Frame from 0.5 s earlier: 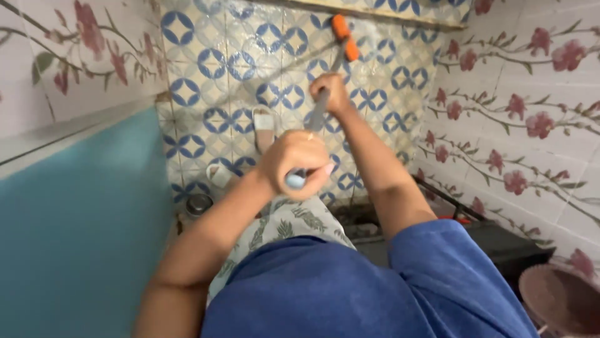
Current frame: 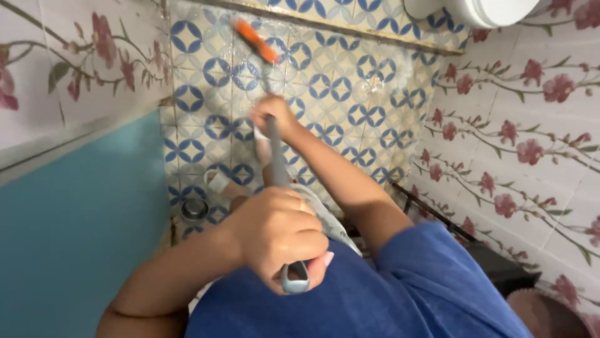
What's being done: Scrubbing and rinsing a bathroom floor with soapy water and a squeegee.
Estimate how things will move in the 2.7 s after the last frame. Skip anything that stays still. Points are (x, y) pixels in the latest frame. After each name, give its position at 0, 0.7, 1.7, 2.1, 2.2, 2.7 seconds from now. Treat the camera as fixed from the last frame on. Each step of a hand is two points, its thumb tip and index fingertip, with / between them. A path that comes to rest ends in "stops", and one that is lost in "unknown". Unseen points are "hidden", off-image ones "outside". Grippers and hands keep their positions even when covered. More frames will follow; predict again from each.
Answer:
long grey-handled floor scrubber with orange head: (275, 143) (255, 141) (265, 136) (315, 135) (280, 149) (250, 132)
left hand: (324, 244)/(300, 243) (337, 231)/(315, 232) (307, 221)/(277, 222) (316, 195)/(293, 196) (295, 226)/(270, 227) (249, 184)/(228, 187)
right hand: (257, 116)/(267, 121) (224, 121)/(241, 122) (247, 121)/(255, 115) (307, 126)/(312, 126) (270, 124)/(274, 125) (252, 115)/(253, 112)

